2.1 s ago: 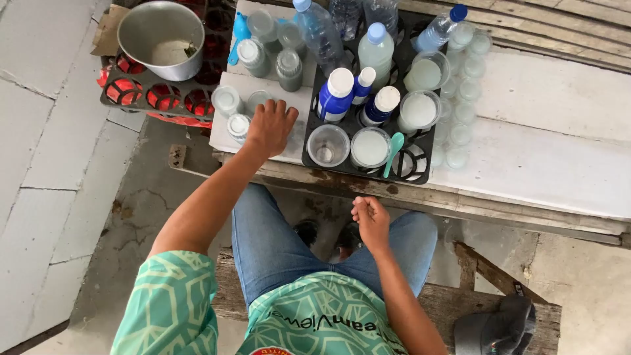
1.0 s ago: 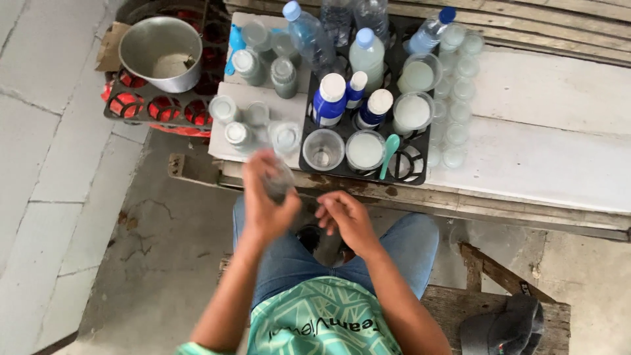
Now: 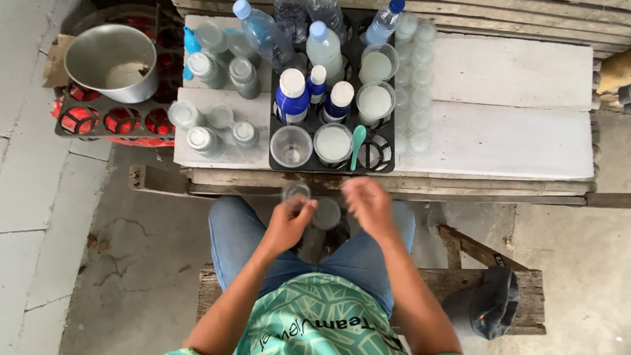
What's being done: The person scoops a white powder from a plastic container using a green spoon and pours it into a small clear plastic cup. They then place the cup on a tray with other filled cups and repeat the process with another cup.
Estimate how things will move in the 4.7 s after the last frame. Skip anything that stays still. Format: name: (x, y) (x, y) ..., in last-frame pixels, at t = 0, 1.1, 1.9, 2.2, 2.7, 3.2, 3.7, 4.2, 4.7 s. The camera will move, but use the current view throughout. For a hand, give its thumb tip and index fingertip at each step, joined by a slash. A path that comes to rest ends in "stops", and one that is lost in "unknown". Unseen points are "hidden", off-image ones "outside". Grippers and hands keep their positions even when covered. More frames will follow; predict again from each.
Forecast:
green plastic spoon: (357, 145) (372, 144) (342, 151) (344, 153) (341, 161) (333, 168) (344, 151) (344, 157) (332, 165)
small clear cup with hinged lid: (312, 205) (313, 181) (312, 177) stops
left hand: (311, 202)/(312, 217) (301, 182)/(311, 191) (302, 179)/(310, 190) stops
right hand: (350, 186)/(346, 186) (393, 160)/(395, 157) (366, 155)/(365, 151) (368, 155)/(368, 152) (368, 161)/(369, 159) (357, 171)/(355, 167) (369, 153)/(367, 151) (371, 152)/(368, 151) (358, 166)/(355, 164)

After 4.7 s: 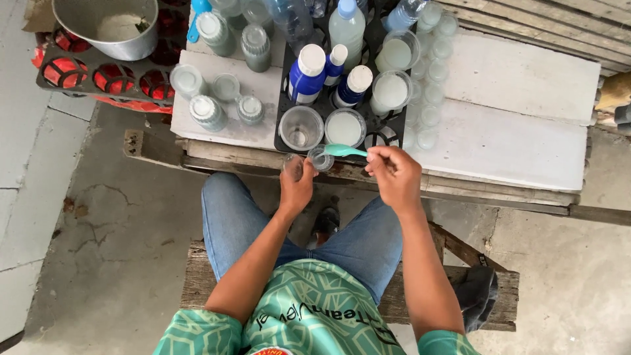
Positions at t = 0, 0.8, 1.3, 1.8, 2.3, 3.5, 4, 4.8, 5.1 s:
green plastic spoon: (346, 151) (363, 132) (357, 140) (346, 150) (355, 139) (355, 138) (354, 141) (347, 146) (356, 136)
right hand: (372, 155)/(369, 152) (389, 136)/(385, 133) (387, 141)/(384, 139) (372, 154)/(369, 149) (384, 142)/(380, 139) (384, 146)/(380, 143) (382, 144)/(379, 141) (373, 154)/(371, 151) (382, 145)/(380, 141)

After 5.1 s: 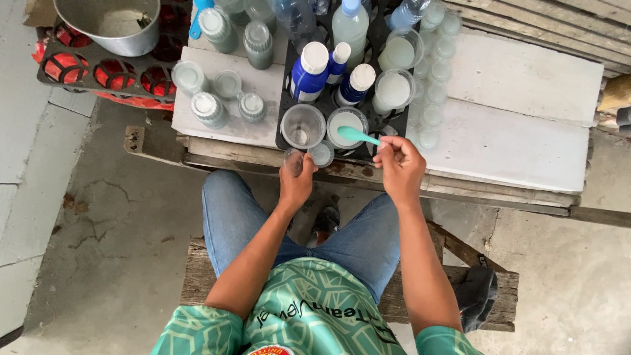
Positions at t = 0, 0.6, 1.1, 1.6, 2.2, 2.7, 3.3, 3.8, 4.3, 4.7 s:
green plastic spoon: (359, 135) (355, 144) (360, 134) (357, 140) (350, 147) (356, 139) (347, 150) (354, 140) (357, 143) (352, 145)
right hand: (384, 144)/(383, 140) (383, 149)/(382, 147) (387, 145)/(384, 140) (385, 145)/(383, 143) (376, 154)/(376, 151) (383, 146)/(381, 142) (374, 157)/(373, 154) (379, 147)/(377, 142) (386, 147)/(386, 145) (379, 153)/(378, 149)

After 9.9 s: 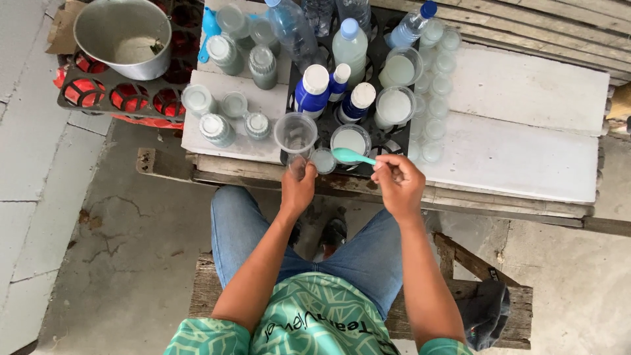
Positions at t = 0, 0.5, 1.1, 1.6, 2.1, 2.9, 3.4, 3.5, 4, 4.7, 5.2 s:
green plastic spoon: (353, 156) (357, 153) (357, 152) (358, 153) (353, 158) (364, 148) (362, 147) (362, 148) (362, 150) (360, 152) (349, 159)
right hand: (379, 164)/(377, 159) (382, 158)/(380, 153) (384, 157)/(382, 153) (387, 156)/(385, 154) (382, 161)/(381, 159) (390, 154)/(388, 151) (386, 153)/(384, 149) (385, 154)/(384, 150) (384, 155)/(383, 151) (389, 156)/(388, 154) (376, 162)/(375, 159)

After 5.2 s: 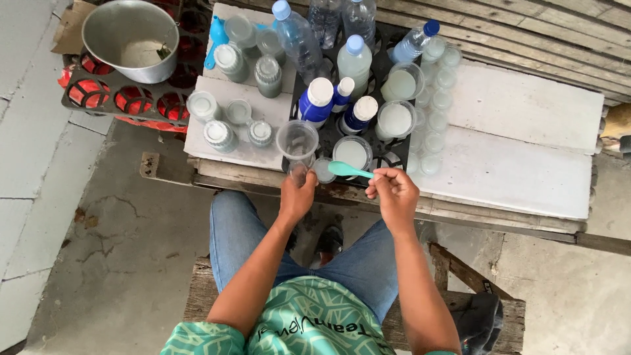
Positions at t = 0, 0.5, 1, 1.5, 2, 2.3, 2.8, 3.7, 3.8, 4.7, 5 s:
green plastic spoon: (350, 171) (362, 164) (364, 164) (357, 170) (352, 171) (366, 163) (360, 165) (355, 167) (359, 166) (355, 170) (349, 174)
right hand: (376, 175)/(375, 172) (386, 176)/(384, 171) (388, 171)/(387, 168) (384, 175)/(384, 172) (375, 182)/(373, 179) (391, 174)/(388, 169) (387, 170)/(385, 168) (381, 178)/(380, 173) (385, 175)/(384, 171) (382, 176)/(381, 173) (374, 184)/(371, 180)

